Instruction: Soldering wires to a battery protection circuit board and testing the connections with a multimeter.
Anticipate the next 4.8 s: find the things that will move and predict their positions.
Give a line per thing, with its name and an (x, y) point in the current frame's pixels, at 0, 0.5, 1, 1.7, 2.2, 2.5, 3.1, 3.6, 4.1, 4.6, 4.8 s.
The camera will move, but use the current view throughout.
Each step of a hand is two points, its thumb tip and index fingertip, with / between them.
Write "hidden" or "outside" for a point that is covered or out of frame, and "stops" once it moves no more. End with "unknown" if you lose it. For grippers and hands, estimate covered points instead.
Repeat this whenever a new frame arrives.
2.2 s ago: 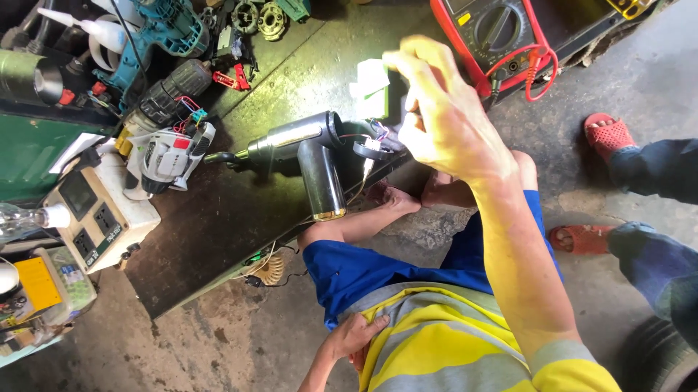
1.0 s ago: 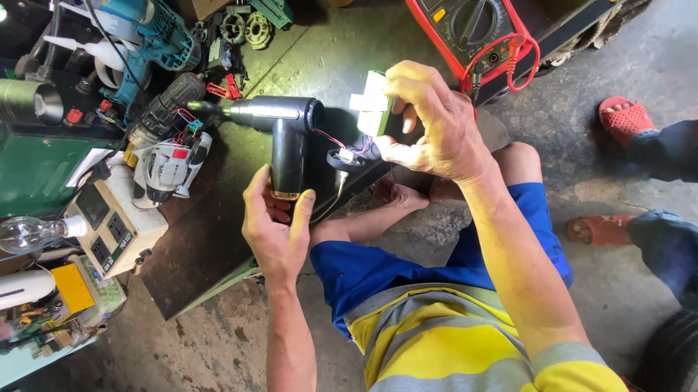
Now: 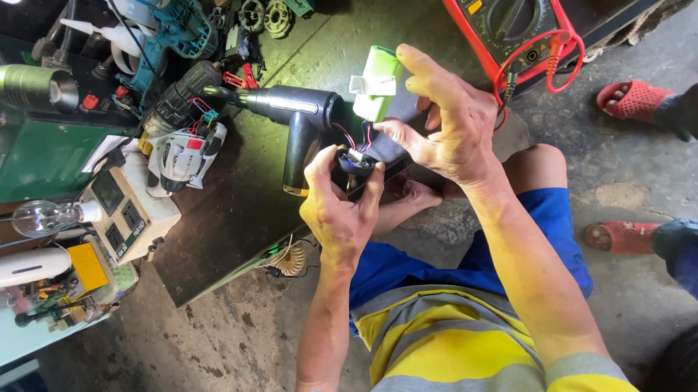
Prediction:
green battery pack: (376, 84) (378, 91) (380, 100) (374, 96) (359, 118) stops
white charging cable: (350, 185) (350, 185) (350, 185) (350, 185) (350, 185) (346, 184) (361, 186) (361, 182) (360, 181) (360, 182) (363, 192)
left hand: (377, 167)/(334, 149) (378, 169)/(338, 150) (373, 176)/(336, 155) (366, 200)/(325, 182) (349, 204)/(330, 198) (339, 194)/(336, 193) (359, 193)/(352, 196) (354, 188)/(355, 199) (358, 190)/(358, 192) (358, 191)/(358, 191) (376, 208)/(349, 198)
right hand: (380, 116)/(414, 88) (377, 122)/(407, 85) (383, 133)/(393, 76) (384, 132)/(385, 75) (356, 177)/(351, 156) (361, 155)/(356, 132) (367, 147)/(354, 128) (343, 170)/(350, 130) (350, 184)/(353, 131) (346, 170)/(354, 133) (350, 160)/(352, 131)

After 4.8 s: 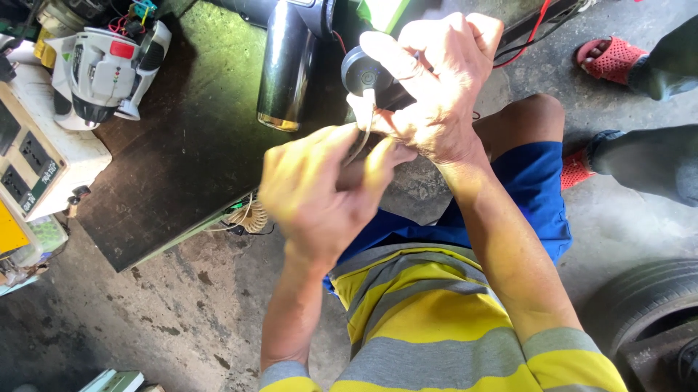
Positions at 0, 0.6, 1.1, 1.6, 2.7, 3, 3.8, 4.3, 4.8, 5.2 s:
left hand: (396, 145)/(359, 131) (302, 123)/(258, 73) (304, 127)/(260, 75) stops
right hand: (356, 81)/(366, 35) (360, 83)/(372, 33) (357, 88)/(372, 34) (358, 89)/(371, 36) (354, 103)/(371, 35) (356, 89)/(371, 39) (350, 98)/(374, 34) stops

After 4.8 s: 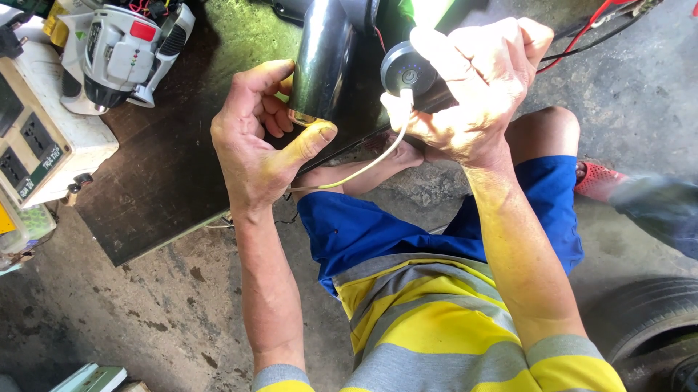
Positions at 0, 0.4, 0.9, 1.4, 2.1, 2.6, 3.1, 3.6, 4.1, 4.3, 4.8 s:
right hand: (388, 98)/(416, 37) (390, 98)/(414, 37) (392, 101)/(414, 37) (390, 99)/(416, 35) (390, 105)/(417, 35) (391, 91)/(414, 37) (392, 92)/(416, 35) (390, 94)/(418, 38) (395, 88)/(417, 36) stops

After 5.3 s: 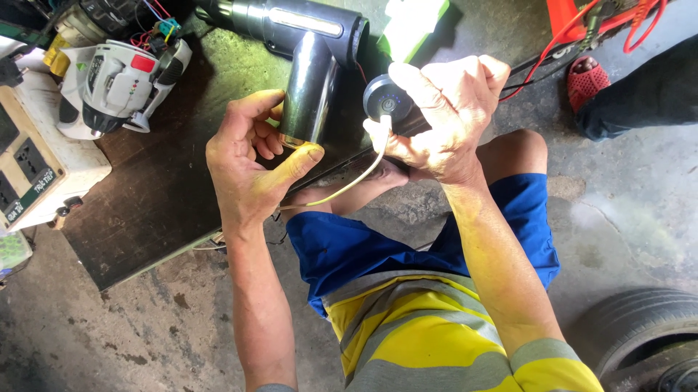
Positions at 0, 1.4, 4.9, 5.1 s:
round black end cap with circuit board: (387, 99) (389, 102) hidden (459, 53)
white charging cable: (381, 156) (379, 159) (450, 122) (440, 134)
left hand: (322, 147)/(283, 101) (324, 151)/(278, 94) (354, 282)/(356, 288) (372, 260)/(375, 264)
right hand: (376, 118)/(394, 70) (376, 124)/(392, 71) (449, 69)/(465, 75) (456, 66)/(479, 25)

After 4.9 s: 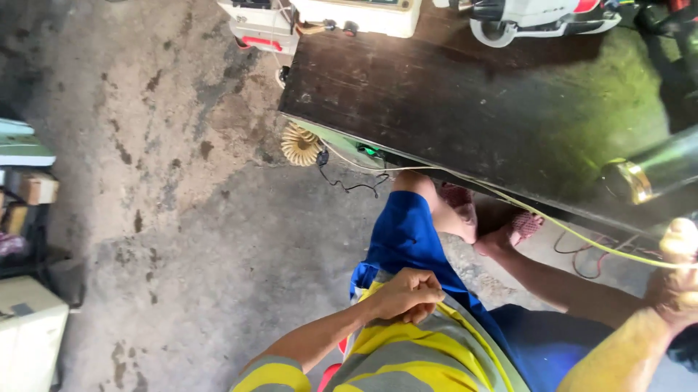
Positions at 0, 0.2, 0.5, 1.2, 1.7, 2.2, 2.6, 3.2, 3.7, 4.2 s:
white charging cable: (643, 260) (635, 262) (657, 258) (670, 252) (655, 253) stops
left hand: (443, 295)/(437, 299) (463, 290)/(457, 293) (487, 291)/(477, 291) (490, 297)/(481, 292) (487, 295)/(478, 291) (489, 289)/(485, 289) (474, 303)/(465, 309) (520, 295)/(494, 314) (543, 311)/(538, 301) (593, 235)/(589, 230)
right hand: (687, 224)/(695, 241) outside outside outside (658, 261)/outside (640, 330)/(640, 306) (531, 274)/(520, 269) (534, 262)/(530, 260) (597, 309)/(594, 307) (605, 301)/(602, 297)

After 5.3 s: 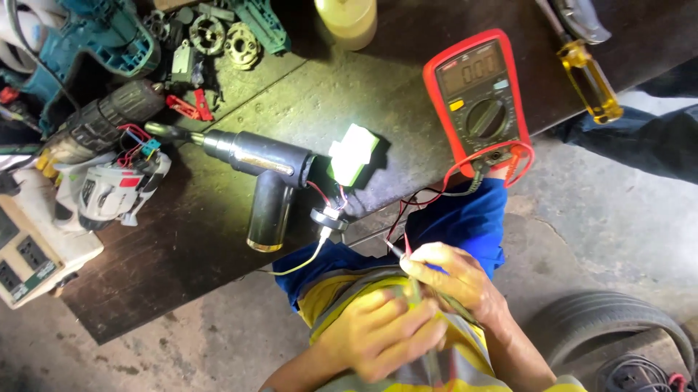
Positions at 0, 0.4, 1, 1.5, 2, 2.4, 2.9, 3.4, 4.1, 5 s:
red multimeter probe: (417, 289) (311, 310) (240, 326) (235, 259) (240, 252) (246, 261) (245, 268) (401, 305) (412, 276) (418, 246)
black multimeter probe: (431, 283) (460, 286) (451, 247) (370, 246) (369, 244) (373, 240) (386, 243) (417, 296) hidden (171, 301)
left hand: (441, 343)/(437, 325) (291, 347)/(293, 353) (200, 380)/(224, 316) (208, 288)/(222, 261) (253, 255)/(258, 232) (280, 248)/(266, 238) (279, 254)/(278, 237) (407, 314)/(397, 287) (301, 285)/(310, 256) (236, 325)/(237, 322)
right hand: (412, 283)/(408, 262) (543, 301)/(462, 296) (437, 242)/(430, 240) (335, 238)/(351, 237) (345, 238)/(356, 243) (346, 237)/(355, 239) (354, 239)/(370, 243) (405, 324)/(400, 294) (421, 264)/(410, 247) (433, 223)/(429, 233)

